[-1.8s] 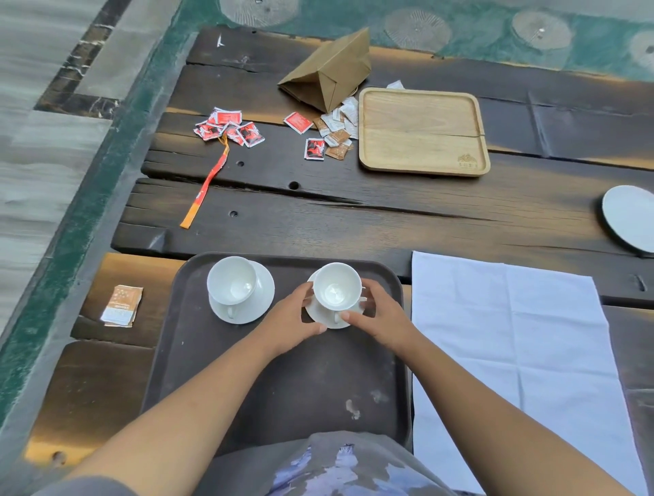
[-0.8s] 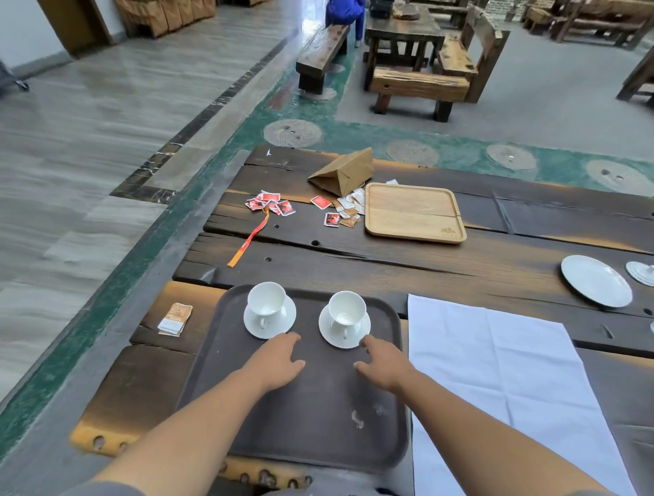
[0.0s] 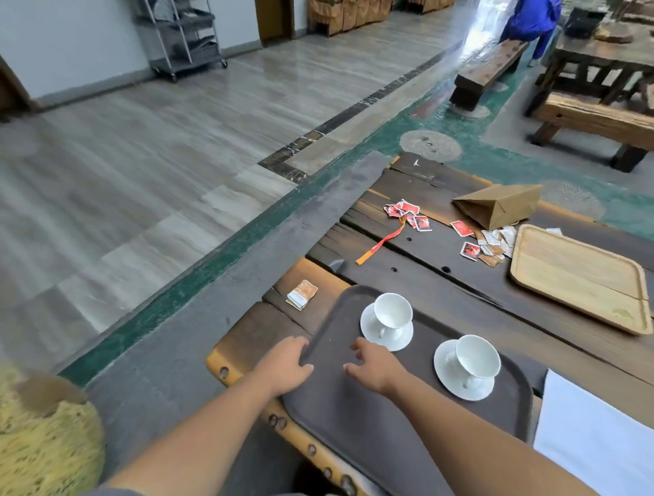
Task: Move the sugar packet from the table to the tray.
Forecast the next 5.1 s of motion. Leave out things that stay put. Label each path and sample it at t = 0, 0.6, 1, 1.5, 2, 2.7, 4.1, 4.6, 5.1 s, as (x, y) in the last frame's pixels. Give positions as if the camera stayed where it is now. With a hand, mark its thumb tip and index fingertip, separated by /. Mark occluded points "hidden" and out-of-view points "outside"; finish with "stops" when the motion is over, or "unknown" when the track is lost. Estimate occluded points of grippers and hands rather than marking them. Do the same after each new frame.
stack of brown and white sugar packets: (301, 295) (301, 295) (301, 295) (301, 293) (294, 292) (316, 312) (351, 386) (352, 388) (352, 392)
left hand: (314, 363)/(307, 340) (293, 340)/(286, 321) (293, 340)/(282, 311) (295, 349)/(282, 318) (294, 350)/(281, 318) (294, 345)/(288, 316) stops
right hand: (346, 364)/(354, 346) (314, 332)/(322, 324) (304, 301)/(317, 299) (300, 291)/(314, 298) (294, 292)/(304, 292) (312, 315)/(325, 318) (351, 391)/(362, 395) (351, 392)/(367, 396) (367, 386)/(382, 392)

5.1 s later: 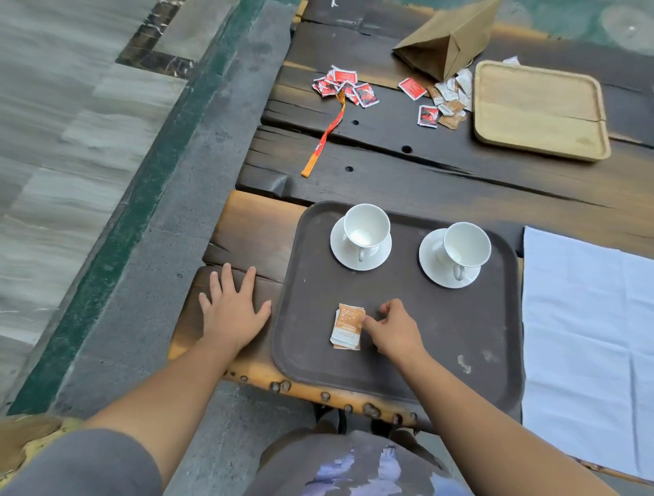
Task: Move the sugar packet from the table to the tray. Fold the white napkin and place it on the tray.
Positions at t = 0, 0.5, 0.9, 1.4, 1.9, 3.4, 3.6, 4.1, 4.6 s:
white cloth napkin: (593, 348) (593, 348) (593, 348) (593, 348) (593, 348) (593, 348) (593, 348) (587, 352) (604, 355)
left hand: (268, 299)/(249, 268) (344, 288)/(334, 257) (391, 306)/(379, 281) (411, 306)/(399, 281) (488, 325)/(476, 300) (567, 442)/(560, 387) (570, 445)/(565, 385) (566, 449)/(542, 414) (551, 416)/(564, 416)
right hand: (362, 316)/(378, 313) (404, 307)/(422, 295) (446, 313)/(456, 295) (465, 309)/(472, 295) (537, 344)/(544, 332) outside outside outside outside

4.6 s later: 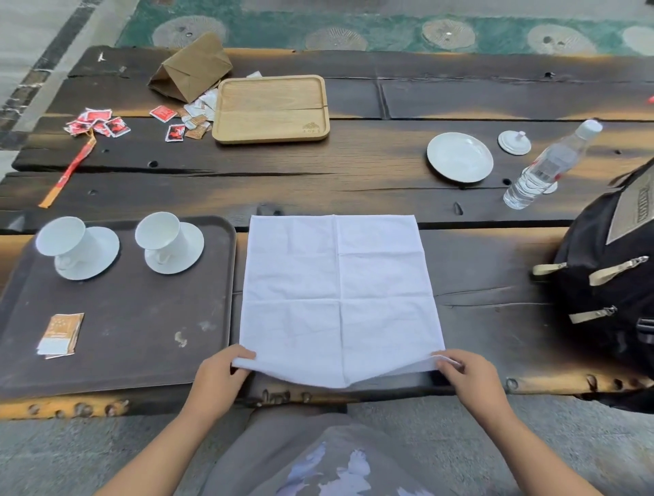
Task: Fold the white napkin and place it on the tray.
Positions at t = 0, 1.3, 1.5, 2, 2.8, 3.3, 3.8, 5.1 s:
white cloth napkin: (340, 300) (344, 315) (344, 313) (341, 292) (344, 284) (346, 285) (345, 285) (376, 295)
left hand: (246, 365)/(256, 361) (238, 322)/(243, 335) (238, 312)/(245, 322) (238, 272)/(245, 279) (258, 253)/(249, 266) (262, 259)/(256, 252) (306, 250)/(303, 244) (421, 241)/(419, 237)
right hand: (439, 361)/(431, 364) (466, 312)/(474, 338) (467, 301)/(476, 326) (445, 245)/(453, 266) (427, 232)/(431, 248) (425, 241)/(427, 242) (439, 268)/(439, 266) (441, 321)/(447, 326)

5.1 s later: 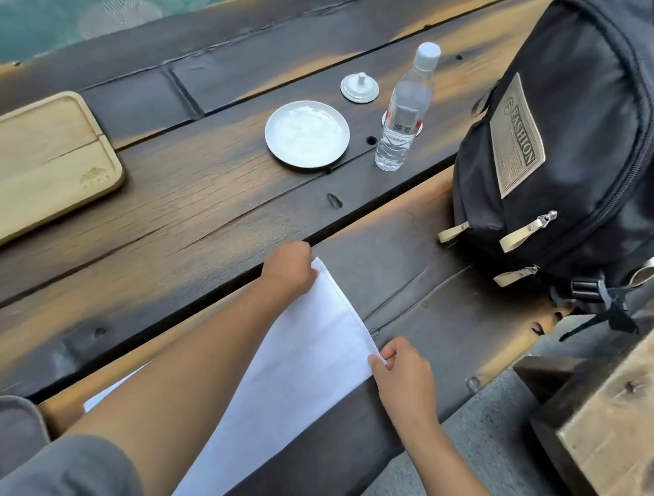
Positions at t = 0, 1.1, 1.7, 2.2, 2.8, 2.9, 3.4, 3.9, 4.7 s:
white cloth napkin: (286, 373) (250, 394) (196, 430) (214, 406) stops
left hand: (310, 267)/(305, 264) (267, 255)/(264, 264) (162, 326)/(163, 330) (147, 363)/(148, 360) (139, 375)/(142, 361) (134, 380)/(135, 363) (222, 440)/(194, 377) (213, 454)/(171, 384) (183, 488)/(146, 480)
right hand: (375, 355)/(383, 362) (357, 384)/(355, 395) (234, 487)/(250, 490) (212, 490)/outside (197, 480)/(201, 474) (214, 442)/(212, 437) (274, 410)/(229, 353) (268, 411)/(221, 354) (287, 419)/(297, 368)

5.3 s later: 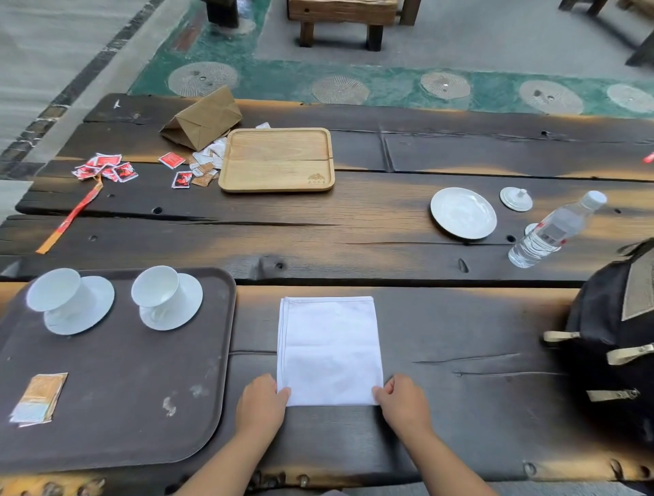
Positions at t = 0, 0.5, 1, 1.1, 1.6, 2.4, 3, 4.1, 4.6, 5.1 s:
left hand: (283, 386)/(272, 397) (275, 392)/(272, 379) (273, 385)/(281, 377) (276, 376)/(282, 372) (281, 363)/(287, 355) (274, 346)/(263, 359) (311, 365)/(311, 328) (282, 369)/(281, 325) (282, 357)/(268, 319) (279, 344)/(266, 351)
right hand: (377, 387)/(387, 395) (381, 397)/(375, 379) (375, 388)/(369, 380) (376, 384)/(369, 375) (371, 365)/(364, 359) (368, 352)/(378, 353) (325, 373)/(322, 333) (359, 368)/(360, 324) (366, 351)/(377, 319) (366, 343)/(375, 351)

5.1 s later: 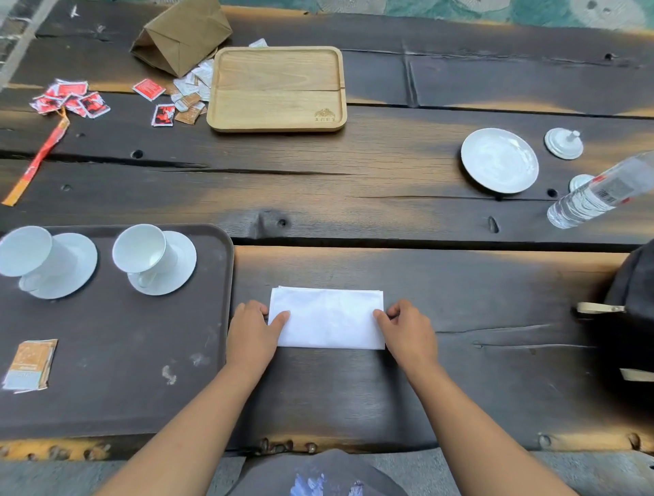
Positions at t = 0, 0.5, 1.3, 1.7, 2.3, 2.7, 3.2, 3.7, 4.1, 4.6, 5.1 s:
white cloth napkin: (327, 318) (327, 320) (344, 306) (366, 308) (401, 414) (374, 420) (249, 415) outside outside outside (107, 339)
left hand: (285, 312)/(270, 319) (282, 315)/(268, 327) (288, 298)/(298, 291) (283, 293)/(292, 277) (229, 406)/(284, 344) (198, 413)/(244, 359) (63, 421)/(137, 359) outside outside outside (48, 340)/(58, 343)
right hand: (380, 312)/(390, 320) (376, 315)/(387, 324) (407, 295)/(411, 298) (456, 293)/(437, 295) (542, 351)/(525, 359) (526, 353)/(521, 374) (426, 342)/(410, 368) (127, 310)/(110, 310) outside (76, 298)/(59, 302) (183, 331)/(178, 337)

